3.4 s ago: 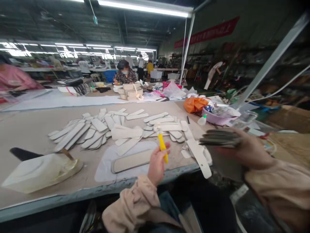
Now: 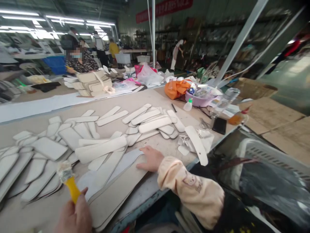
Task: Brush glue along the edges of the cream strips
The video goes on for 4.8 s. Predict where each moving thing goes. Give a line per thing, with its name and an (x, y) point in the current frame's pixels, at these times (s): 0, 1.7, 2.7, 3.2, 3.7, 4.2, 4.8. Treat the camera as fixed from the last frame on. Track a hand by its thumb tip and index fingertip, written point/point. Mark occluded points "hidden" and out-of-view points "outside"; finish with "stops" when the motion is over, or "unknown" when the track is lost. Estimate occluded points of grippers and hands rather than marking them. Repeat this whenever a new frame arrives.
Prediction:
yellow glue brush: (72, 186) (50, 219) outside outside outside outside (120, 187)
stack of beige panels: (119, 193) (110, 197) (127, 184) stops
beige backing panel: (119, 189) (109, 193) hidden hidden hidden (126, 181) (126, 181)
left hand: (85, 194)/(89, 190) outside outside/(94, 225) outside/(90, 219) outside/(87, 221) unknown
right hand: (140, 167)/(142, 149) outside/(44, 223) outside outside outside outside (118, 182)/(123, 182)

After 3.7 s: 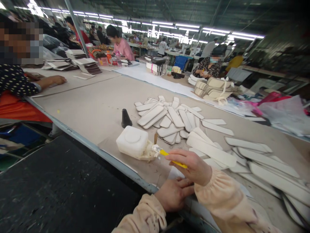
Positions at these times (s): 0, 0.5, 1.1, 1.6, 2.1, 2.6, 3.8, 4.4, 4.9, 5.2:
yellow glue brush: (170, 157) (180, 162) (255, 210) (278, 219) (267, 221) outside outside outside outside outside
right hand: (173, 162)/(165, 159) (181, 167)/(176, 162) (262, 207)/(256, 208) (279, 213)/(271, 215) (269, 216)/(260, 216) outside outside/(289, 230) outside outside outside

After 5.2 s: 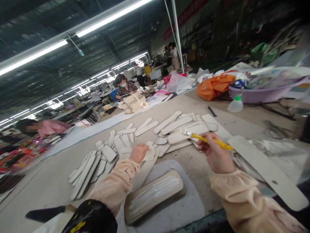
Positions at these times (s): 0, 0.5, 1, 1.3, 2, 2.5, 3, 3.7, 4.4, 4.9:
yellow glue brush: (206, 139) (202, 143) (174, 175) (166, 196) (182, 176) (182, 173) stops
cream strip: (139, 155) (138, 156) (148, 178) (141, 190) (155, 193) (156, 192) (159, 192) (157, 194) stops
left hand: (147, 149)/(148, 151) (142, 147)/(142, 150) (129, 192)/(132, 190) (125, 223)/(126, 194) (126, 204)/(124, 201) (129, 202)/(126, 199) (126, 206)/(124, 195) (127, 205)/(127, 200) (128, 204)/(126, 203) (128, 204)/(126, 203)
right hand: (205, 137)/(203, 138) (200, 141)/(196, 138) (157, 202)/(170, 196) (149, 206)/(161, 217) (174, 184)/(179, 187) (175, 182)/(179, 183) (174, 182)/(181, 182) (174, 181)/(180, 183) (177, 182)/(179, 181) (176, 181)/(178, 181)

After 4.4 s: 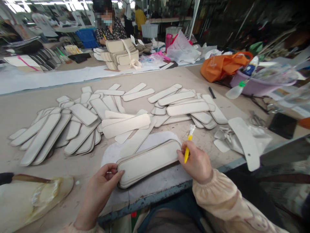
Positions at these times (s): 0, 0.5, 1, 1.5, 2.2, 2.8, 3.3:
yellow glue brush: (188, 144) (188, 143) (184, 144) (158, 160) (197, 142) (244, 119) (254, 108)
beige backing panel: (150, 164) (150, 164) (150, 164) (150, 164) (155, 162) (158, 153) (171, 143)
cream strip: (150, 162) (151, 160) (147, 160) (143, 160) (148, 156) (148, 146) (160, 140)
left hand: (124, 170)/(118, 169) (123, 170)/(118, 169) (123, 171)/(118, 168) (126, 171)/(118, 167) (125, 173)/(118, 171) (128, 183)/(126, 169) (158, 181)/(156, 165)
right hand: (181, 151)/(183, 150) (180, 151)/(182, 150) (173, 156)/(173, 154) (152, 178)/(155, 169) (184, 149)/(187, 148) (220, 125)/(232, 120) (230, 114)/(240, 109)

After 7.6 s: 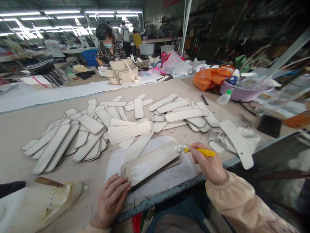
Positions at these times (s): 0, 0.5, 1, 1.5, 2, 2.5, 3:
yellow glue brush: (195, 151) (189, 156) (217, 143) (225, 141) (219, 143) (215, 142) (175, 143)
cream strip: (130, 132) (130, 132) (130, 132) (131, 129) (131, 131) (134, 129) (144, 154)
left hand: (125, 187)/(130, 184) (126, 186)/(130, 184) (127, 138)/(126, 134) (140, 129)/(139, 130) (139, 133)/(140, 133) (133, 125)/(135, 124) (135, 169)/(135, 151)
right hand: (192, 147)/(194, 154) (185, 153)/(184, 159) (219, 140)/(215, 142) (224, 138)/(219, 141) (218, 140)/(212, 144) (213, 142)/(208, 140) (161, 152)/(172, 148)

